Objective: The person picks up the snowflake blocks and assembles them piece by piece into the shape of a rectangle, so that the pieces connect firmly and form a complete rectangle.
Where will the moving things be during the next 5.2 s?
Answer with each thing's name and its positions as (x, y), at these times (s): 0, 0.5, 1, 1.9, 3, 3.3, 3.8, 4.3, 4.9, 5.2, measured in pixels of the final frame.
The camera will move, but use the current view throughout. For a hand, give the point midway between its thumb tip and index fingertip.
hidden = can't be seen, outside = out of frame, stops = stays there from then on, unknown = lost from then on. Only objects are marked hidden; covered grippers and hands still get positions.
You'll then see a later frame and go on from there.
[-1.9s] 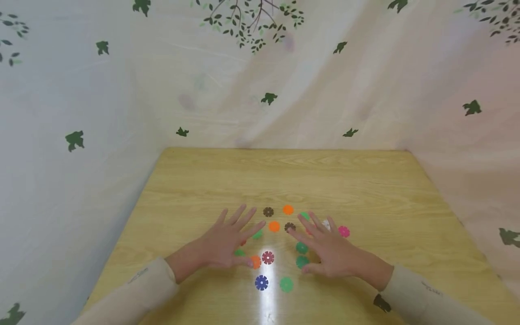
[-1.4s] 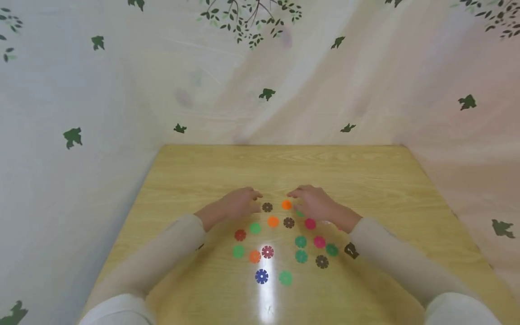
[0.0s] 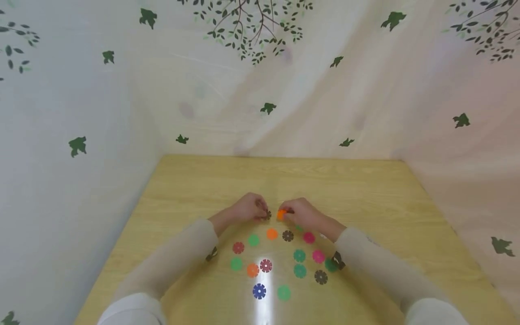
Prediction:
brown snowflake block: (268, 215) (272, 214) (274, 214) (273, 214) (277, 220) (272, 218) (274, 220) (276, 222) (279, 226) (281, 229)
orange snowflake block: (281, 215) (281, 210) (281, 211) (280, 210) (274, 214) (270, 212) (273, 213) (275, 215) (278, 218) (280, 220)
light green snowflake block: (300, 228) (300, 228) (300, 228) (300, 228) (300, 228) (299, 223) (297, 221) (288, 216) (284, 210) (282, 211)
left hand: (268, 212) (271, 211) (274, 211) (274, 209) (277, 218) (272, 218) (273, 219) (276, 222) (279, 226) (280, 228)
right hand: (281, 214) (280, 211) (281, 214) (281, 212) (286, 211) (298, 225) (298, 222) (290, 215) (284, 207) (283, 207)

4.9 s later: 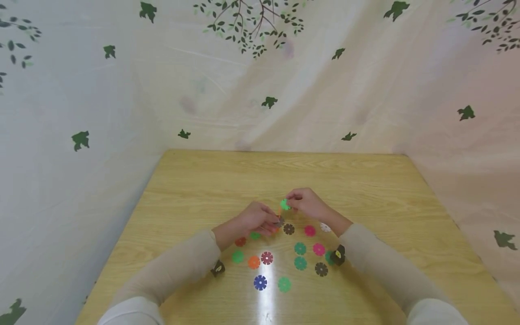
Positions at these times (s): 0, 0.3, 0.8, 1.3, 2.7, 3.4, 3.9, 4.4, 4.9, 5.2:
brown snowflake block: (280, 221) (282, 223) (283, 227) (281, 226) (276, 224) (271, 223) stops
light green snowflake block: (285, 205) (283, 205) (282, 208) (279, 208) (278, 209) (278, 209) (279, 212) (279, 214) stops
brown snowflake block: (289, 229) (289, 229) (289, 229) (289, 229) (289, 229) (290, 227) (289, 207) stops
right hand: (286, 202) (284, 202) (283, 205) (281, 205) (280, 205) (291, 228) (290, 208) stops

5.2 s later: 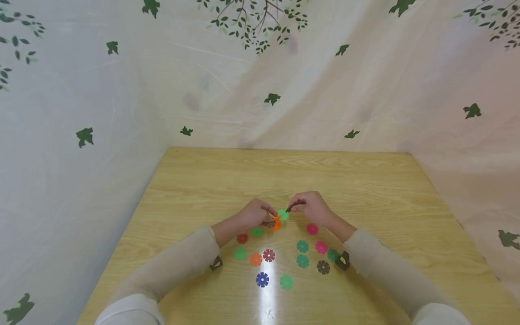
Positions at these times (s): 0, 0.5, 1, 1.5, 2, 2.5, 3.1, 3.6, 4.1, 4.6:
brown snowflake block: (270, 223) (271, 225) (277, 234) (276, 236) (273, 225) (276, 225) (279, 233) stops
orange snowflake block: (277, 218) (278, 220) (281, 227) (280, 228) (276, 219) (277, 218) (281, 226) stops
brown snowflake block: (290, 208) (291, 207) (290, 212) (286, 211) (276, 203) (278, 202) (285, 210) stops
pink snowflake block: (312, 229) (312, 229) (312, 229) (312, 229) (310, 227) (300, 215) (291, 200) (287, 201) (285, 202) (285, 205)
left hand: (274, 219) (275, 220) (281, 225) (282, 222) (275, 212) (279, 212) (284, 219) stops
right hand: (291, 209) (291, 209) (290, 212) (286, 209) (308, 225) (301, 214) (291, 198) (288, 200) (287, 202) (286, 204)

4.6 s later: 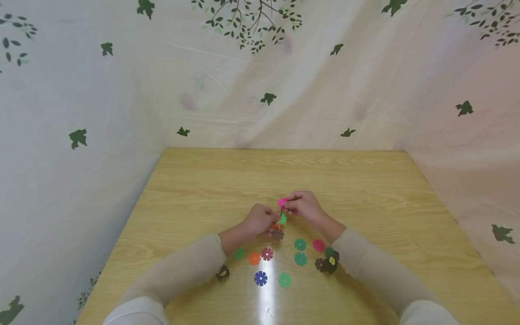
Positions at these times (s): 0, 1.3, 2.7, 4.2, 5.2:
white snowflake block: (325, 224) (325, 224) (325, 224) (311, 222) (303, 220)
left hand: (281, 219) (279, 212) (277, 216) (281, 212) (272, 210)
right hand: (284, 203) (283, 204) (318, 209) (312, 222) (303, 221)

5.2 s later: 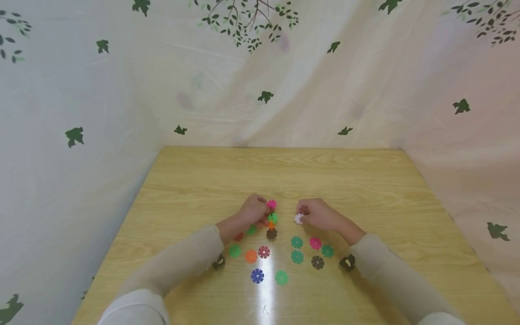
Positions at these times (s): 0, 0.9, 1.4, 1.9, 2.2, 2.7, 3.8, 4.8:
white snowflake block: (299, 218) (287, 221) (288, 220) (287, 204) (285, 203) (285, 202) (275, 199) (273, 198)
right hand: (300, 219) (284, 220) (284, 218) (287, 204) (286, 203) (286, 202) (276, 198) (297, 227)

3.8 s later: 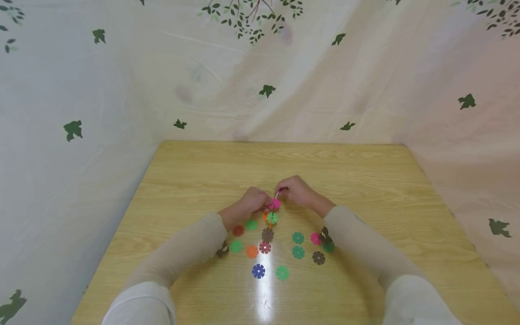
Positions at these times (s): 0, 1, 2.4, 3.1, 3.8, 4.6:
brown snowflake block: (267, 235) (278, 233) (278, 237) (276, 237) (273, 238) (281, 242)
orange snowflake block: (270, 227) (278, 225) (279, 229) (277, 229) (275, 230) (281, 234)
light green snowflake block: (272, 218) (277, 217) (279, 221) (277, 221) (275, 221) (280, 225)
teal snowflake block: (298, 237) (298, 237) (279, 187) (276, 189) (277, 191) (278, 196)
right hand: (277, 194) (299, 224) (281, 185) (277, 188) (278, 189) (313, 233)

